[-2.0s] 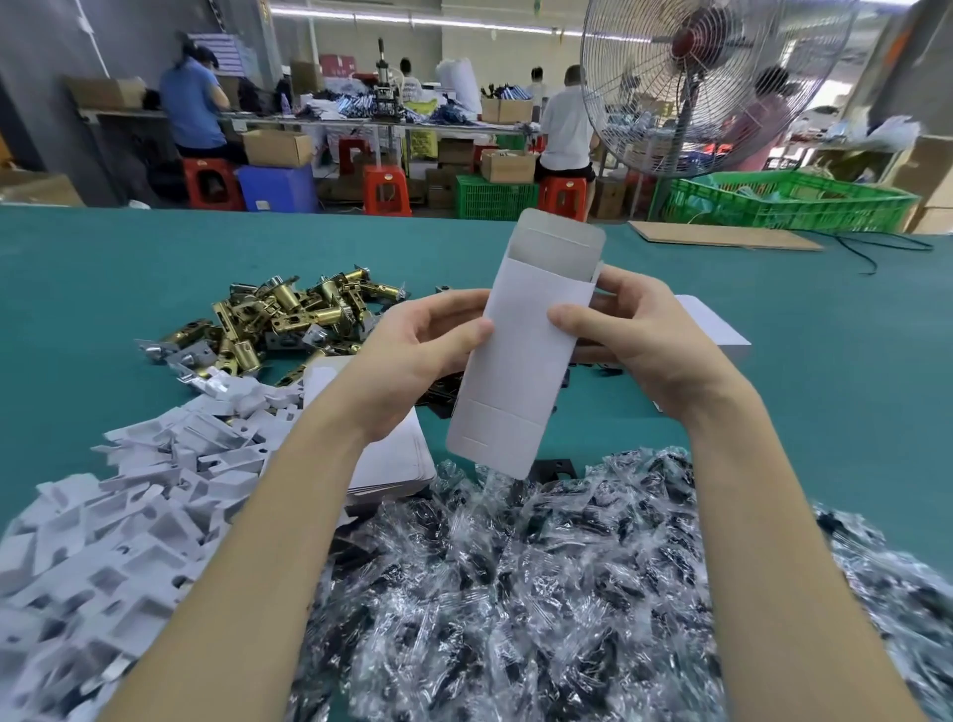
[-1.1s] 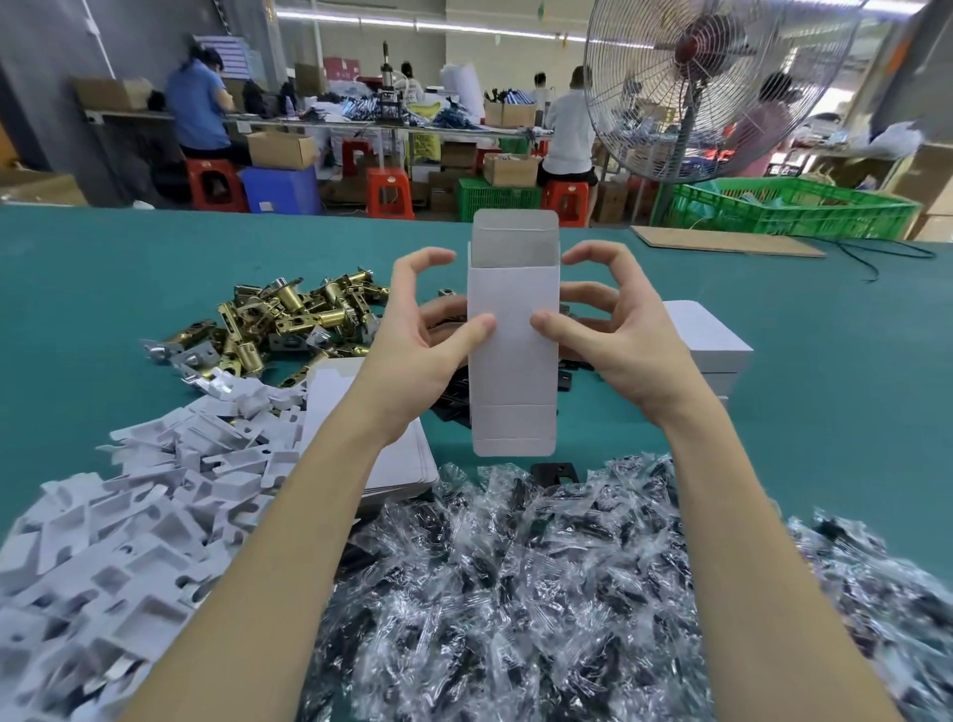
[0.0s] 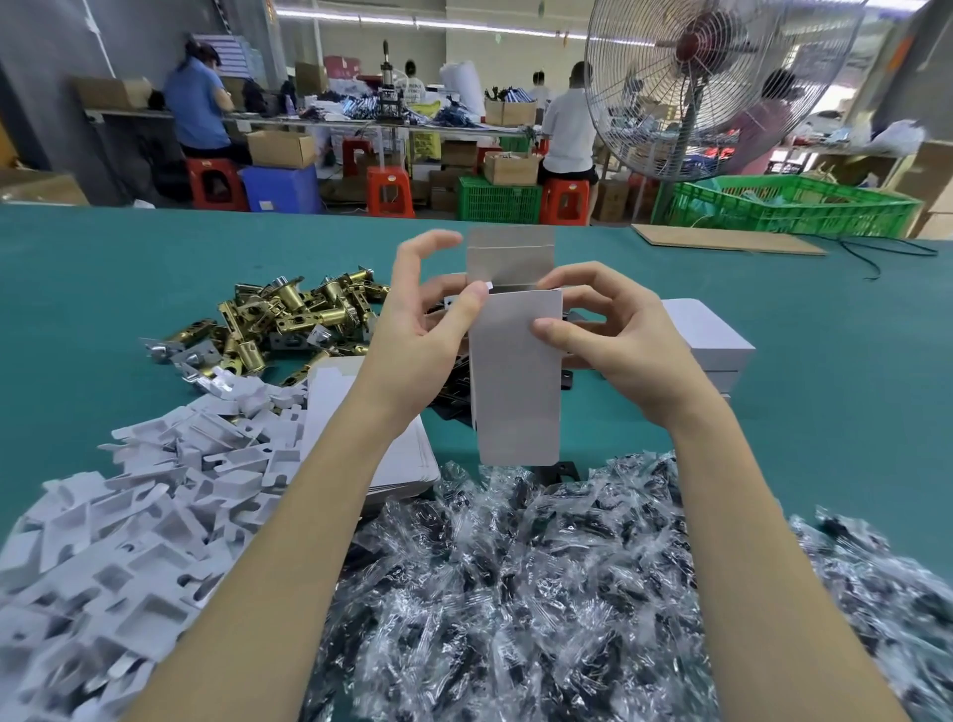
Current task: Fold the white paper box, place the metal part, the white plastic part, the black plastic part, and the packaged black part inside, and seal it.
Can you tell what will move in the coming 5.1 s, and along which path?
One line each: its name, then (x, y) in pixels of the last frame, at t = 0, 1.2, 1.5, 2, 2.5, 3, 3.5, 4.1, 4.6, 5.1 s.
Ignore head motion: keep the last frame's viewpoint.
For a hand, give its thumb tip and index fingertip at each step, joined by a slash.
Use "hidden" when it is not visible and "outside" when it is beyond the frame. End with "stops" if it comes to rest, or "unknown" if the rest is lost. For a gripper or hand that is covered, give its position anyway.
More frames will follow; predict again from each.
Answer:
white paper box: (515, 360) (540, 376) (554, 370) (557, 375) (541, 386) (541, 388) (542, 394) (558, 381) (508, 358) (519, 377)
left hand: (480, 285)/(471, 249) (486, 300)/(499, 283) (485, 293)/(502, 282) (486, 301)/(505, 289) (485, 298)/(485, 306) (481, 296)/(472, 325) (490, 298)/(504, 289) (487, 324)/(506, 308) (472, 336)/(500, 372) (479, 328)/(494, 338)
right hand: (536, 322)/(543, 293) (535, 306)/(530, 272) (541, 287)/(550, 279) (538, 292)/(546, 285) (509, 301)/(520, 294) (502, 300)/(514, 292) (500, 297)/(513, 294) (545, 305)/(520, 306) (509, 385)/(499, 345) (510, 347)/(518, 349)

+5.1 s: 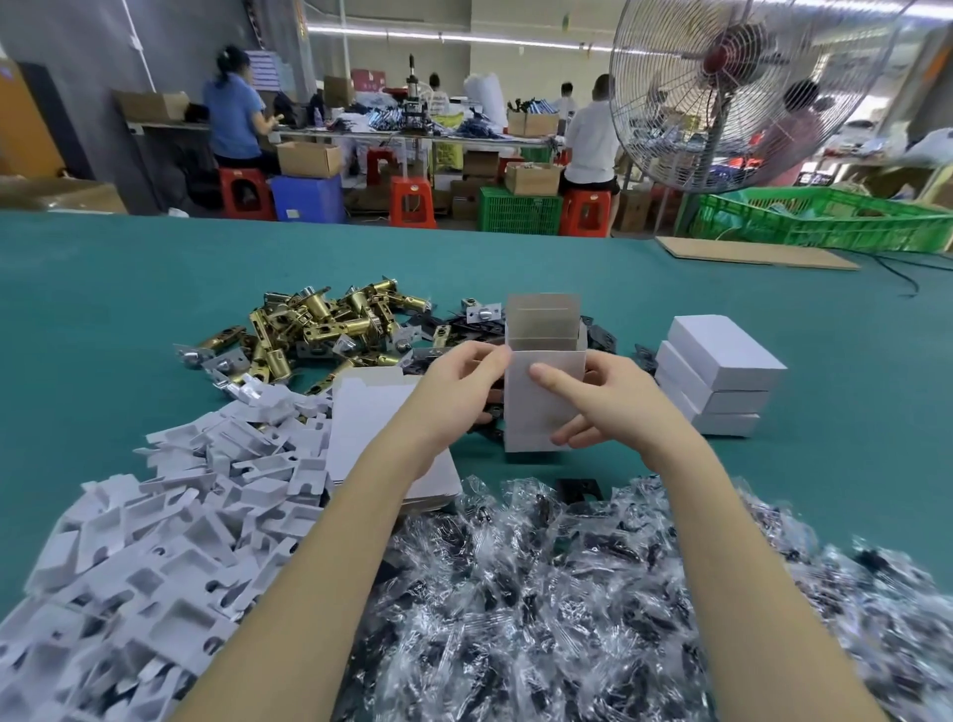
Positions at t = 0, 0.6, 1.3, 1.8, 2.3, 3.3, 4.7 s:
brass metal latch: hidden hidden (466, 281) (506, 256) (544, 284) hidden hidden
left hand: (503, 343)/(517, 353) (466, 350)/(449, 340) (454, 307)/(440, 279) (515, 274)/(504, 234) (535, 307)/(558, 271) (506, 320)/(531, 345) (554, 392)/(545, 399)
right hand: (534, 362)/(541, 364) (528, 373)/(535, 371) (533, 375)/(538, 370) (529, 369)/(536, 373) (529, 369)/(538, 371) (530, 372)/(535, 376) (553, 352)/(559, 356)

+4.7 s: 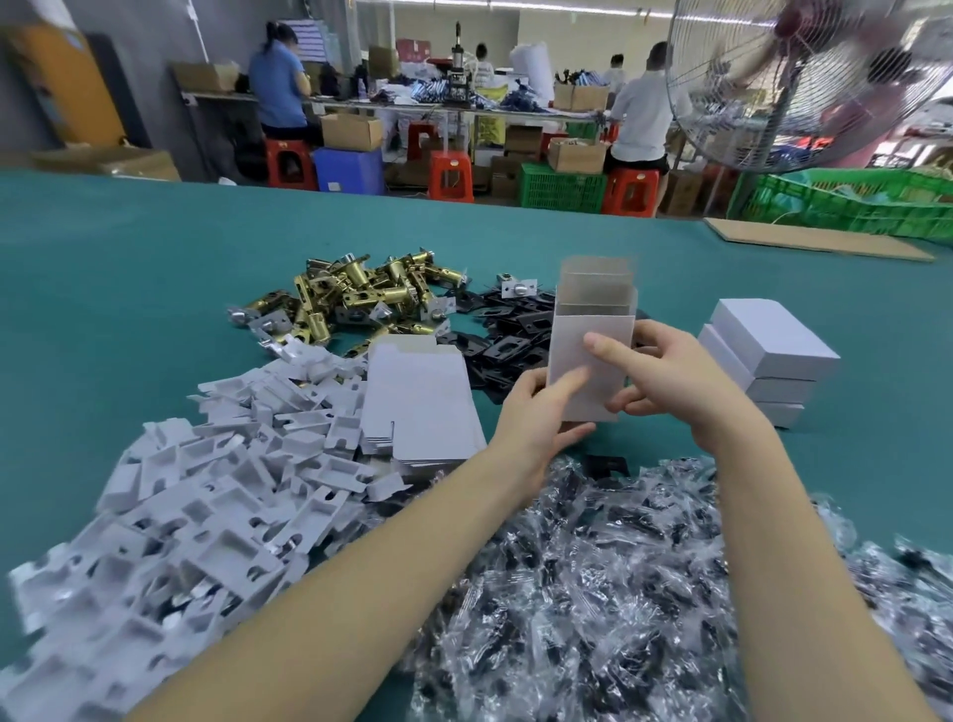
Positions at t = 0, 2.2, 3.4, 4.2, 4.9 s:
white paper box: (588, 357) (593, 374) (580, 363) (568, 353) (550, 348)
white plastic part: hidden (559, 298) (587, 306) hidden hidden
left hand: (588, 368)/(577, 375) (601, 392)/(577, 379) (604, 395)/(590, 369) (590, 390)/(572, 371) (571, 379)/(557, 363)
right hand: (590, 328)/(596, 332) (576, 270)/(546, 262) (579, 293)/(582, 289) (621, 247)/(614, 274) (604, 417)/(626, 401)

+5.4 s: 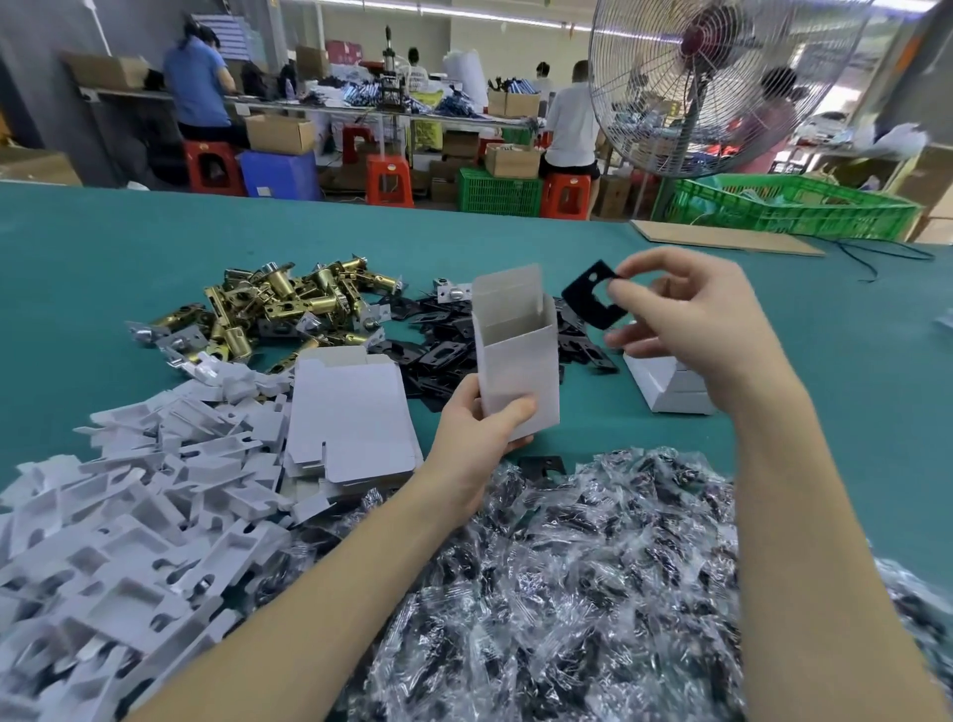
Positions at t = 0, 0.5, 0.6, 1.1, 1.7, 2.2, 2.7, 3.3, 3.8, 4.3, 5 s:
white paper box: (518, 366) (557, 382) (558, 381) (559, 388) (554, 386) (524, 366) (522, 367) (509, 370) (510, 370) (522, 374) (525, 375)
black plastic plate: (594, 295) (580, 286) (587, 281) (548, 326) hidden hidden hidden hidden hidden hidden hidden
left hand: (532, 398)/(518, 377) (566, 402)/(557, 386) (567, 405)/(558, 386) (568, 408)/(562, 390) (566, 405)/(557, 387) (540, 394)/(526, 377) (529, 408)/(503, 381) (522, 405)/(494, 364) (525, 406)/(503, 358) (530, 415)/(525, 383) (532, 418)/(525, 386)
right hand: (612, 286)/(609, 280) (599, 272)/(595, 256) (599, 267)/(589, 258) (568, 314)/(551, 327) (544, 336)/(550, 352) (553, 315)/(546, 330) (604, 298)/(613, 321) (592, 449)/(591, 436) (568, 332)/(573, 371) (563, 359)/(573, 368) (541, 343)/(553, 371)

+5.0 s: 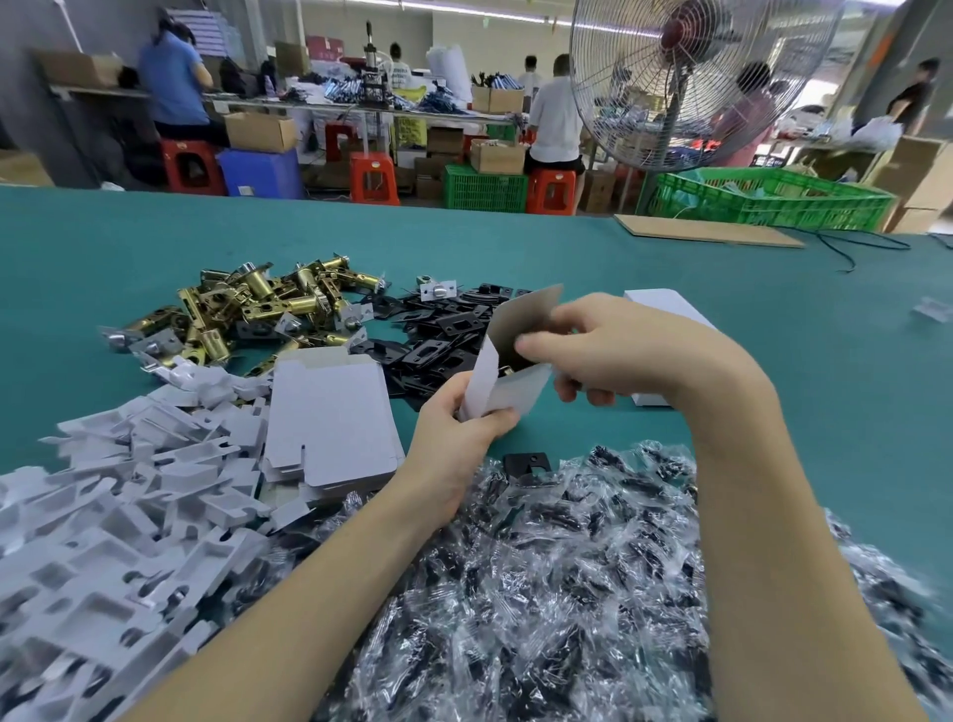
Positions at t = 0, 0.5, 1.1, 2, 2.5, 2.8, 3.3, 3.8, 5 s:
left hand: (516, 415)/(508, 383) (521, 415)/(511, 386) (519, 407)/(515, 383) (536, 372)/(525, 371) (510, 338)/(475, 323) (418, 301)/(417, 296) (461, 305)/(472, 297) (458, 324)/(466, 307) (471, 320)/(480, 309)
right hand: (521, 340)/(534, 367) (554, 322)/(539, 310) (565, 340)/(505, 340) (547, 301)/(501, 340) (537, 333)/(515, 369) (541, 325)/(519, 358) (528, 319)/(508, 355) (509, 323)/(488, 368) (506, 363)/(484, 368)

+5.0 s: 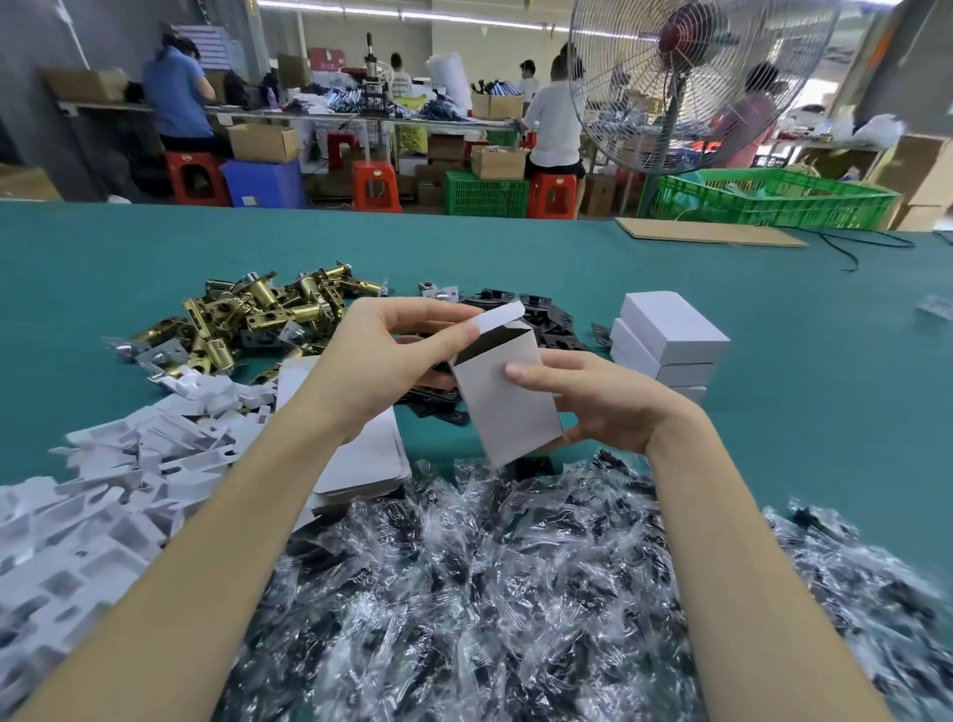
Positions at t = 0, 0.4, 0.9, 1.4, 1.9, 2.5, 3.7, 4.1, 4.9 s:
white paper box: (506, 390) (513, 385) (517, 388) (510, 395) (517, 378) (500, 384) (499, 333) (571, 291) (677, 302)
left hand: (472, 326)/(481, 315) (479, 330)/(476, 326) (467, 332)/(458, 337) (470, 325)/(436, 348) (490, 337)/(499, 297) (469, 332)/(470, 325) (528, 390)/(469, 302) (584, 436)/(551, 386) (541, 415)/(542, 430)
right hand: (507, 369)/(487, 374) (509, 352)/(490, 364) (512, 351)/(495, 361) (498, 351)/(486, 374) (510, 324)/(499, 354) (510, 319)/(497, 307) (507, 368)/(512, 306) (577, 321)/(591, 268) (673, 327)/(701, 301)

